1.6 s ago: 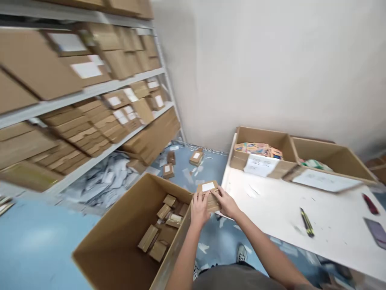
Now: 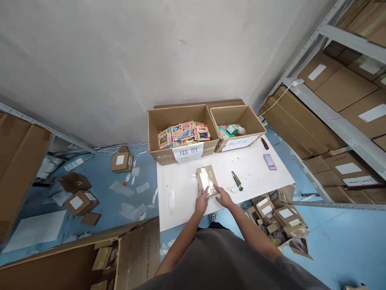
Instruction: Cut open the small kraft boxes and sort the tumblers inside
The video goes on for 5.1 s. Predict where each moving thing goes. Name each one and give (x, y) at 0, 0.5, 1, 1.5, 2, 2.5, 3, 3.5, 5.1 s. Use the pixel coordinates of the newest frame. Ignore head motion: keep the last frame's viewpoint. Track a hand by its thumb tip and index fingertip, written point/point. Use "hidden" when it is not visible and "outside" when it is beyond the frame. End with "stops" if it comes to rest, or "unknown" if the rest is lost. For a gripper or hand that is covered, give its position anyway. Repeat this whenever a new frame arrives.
small taped kraft box: (207, 181) (214, 181) (214, 181) (214, 183) (215, 182) (214, 181) (211, 178) stops
black and yellow utility knife: (237, 181) (237, 181) (237, 181) (237, 181) (237, 181) (237, 181) (237, 181) (235, 179) (211, 176)
left hand: (208, 198)/(208, 187) (211, 182)/(204, 172) (217, 195)/(207, 181) (213, 185)/(203, 177) (213, 191)/(207, 182) (217, 195)/(210, 182) (213, 189)/(204, 175) (208, 189)/(203, 170) (211, 192)/(205, 172)
right hand: (217, 198)/(214, 184) (220, 178)/(218, 170) (223, 194)/(218, 181) (219, 181)/(216, 172) (225, 186)/(220, 177) (224, 192)/(219, 178) (217, 181)/(215, 171) (237, 183)/(237, 175) (210, 184)/(209, 171)

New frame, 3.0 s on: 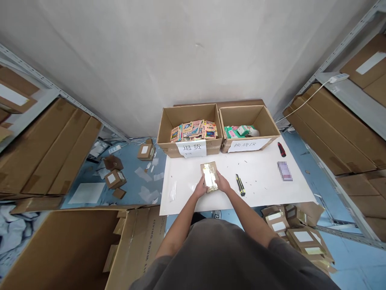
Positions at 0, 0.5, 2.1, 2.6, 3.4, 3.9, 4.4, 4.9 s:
black and yellow utility knife: (240, 185) (238, 182) (212, 174) (218, 193) (230, 179) (228, 177) (229, 183) (228, 192)
left hand: (210, 187)/(204, 172) (206, 187)/(204, 167) (208, 190)/(206, 170) (208, 189)/(206, 170) (216, 188)/(211, 174) (215, 193)/(218, 184) (213, 195)/(217, 185) (213, 194)/(216, 186)
right hand: (216, 180)/(216, 170) (238, 186)/(240, 179) (208, 182)/(209, 169) (216, 203)/(215, 189) (224, 184)/(233, 176) (223, 185)/(232, 174) (229, 186)/(228, 180) (230, 193)/(228, 189)

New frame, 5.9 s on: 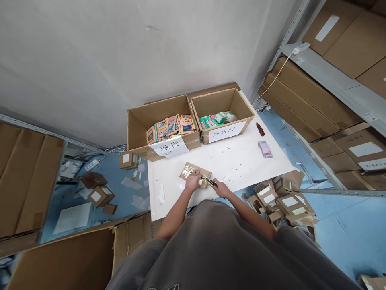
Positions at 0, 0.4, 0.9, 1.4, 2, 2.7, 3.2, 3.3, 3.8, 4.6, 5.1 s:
small taped kraft box: (196, 175) (196, 175) (196, 181) (195, 180) (195, 180) (200, 177) (205, 179) (205, 179) (194, 171) stops
black and yellow utility knife: (212, 184) (215, 173) (212, 171) (213, 176) (214, 182) (217, 171) (218, 181) (220, 181) (213, 168) (212, 178) (212, 181)
left hand: (200, 188)/(202, 180) (200, 188)/(203, 179) (203, 188)/(203, 183) (200, 179)/(197, 170) (198, 177)/(197, 171) (199, 177)/(194, 171) (201, 193)/(210, 187) (203, 191)/(210, 185) (200, 184)/(202, 174) stops
right hand: (216, 187)/(213, 182) (212, 176)/(216, 171) (207, 174)/(210, 168) unknown

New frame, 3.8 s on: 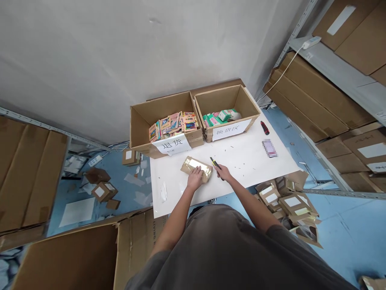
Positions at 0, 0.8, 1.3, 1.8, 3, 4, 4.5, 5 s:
small taped kraft box: (197, 169) (197, 170) (196, 168) (196, 170) (198, 174) (202, 175) (197, 173) (191, 172)
black and yellow utility knife: (216, 167) (215, 177) (214, 180) (221, 178) (228, 170) (213, 178) (212, 182) (203, 183)
left hand: (202, 183)/(204, 173) (201, 183)/(203, 174) (201, 182)/(203, 173) (201, 176)/(201, 164) (203, 171)/(201, 165) (200, 178)/(197, 173) (193, 179)/(194, 178) (189, 181)/(189, 179)
right hand: (213, 168)/(214, 170) (213, 179)/(213, 180) (213, 182)/(215, 183) (220, 172)/(219, 176) (226, 173)/(228, 170) (209, 177)/(207, 175) (209, 180)/(207, 176) (198, 183)/(197, 178)

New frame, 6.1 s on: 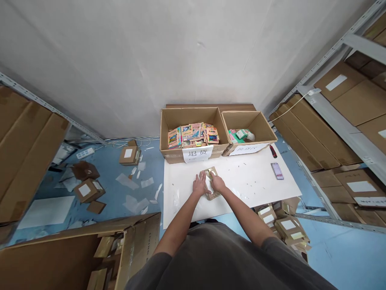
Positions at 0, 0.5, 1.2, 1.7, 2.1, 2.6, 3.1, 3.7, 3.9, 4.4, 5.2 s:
black and yellow utility knife: (212, 176) (212, 179) (220, 198) (228, 183) (226, 181) (228, 194) (226, 196) (229, 191) (233, 193) (224, 181) (231, 197)
left hand: (210, 194)/(206, 173) (211, 193)/(206, 173) (211, 192)/(205, 172) (217, 192)/(210, 178) (216, 196)/(217, 189) (213, 199)/(214, 190) (212, 200)/(213, 191) (212, 201)/(214, 189) (212, 201)/(214, 191) (213, 201)/(214, 194) (213, 189)/(213, 180)
right hand: (213, 182)/(211, 172) (212, 188)/(210, 174) (222, 208)/(218, 196) (221, 186)/(229, 180) (220, 186)/(226, 177) (229, 196)/(225, 192) (228, 199)/(225, 194) (229, 195)/(229, 194) (230, 195)/(232, 195) (221, 184)/(224, 184) (230, 199)/(228, 192)

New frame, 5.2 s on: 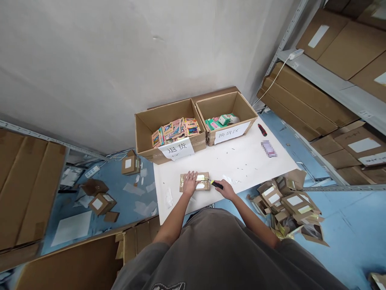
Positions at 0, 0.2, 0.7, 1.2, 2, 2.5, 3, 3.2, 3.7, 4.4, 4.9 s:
right hand: (216, 187)/(214, 181) (214, 191)/(212, 184) (214, 190)/(213, 183) (213, 189)/(212, 183) (210, 183)/(214, 180) (206, 183)/(210, 181) unknown

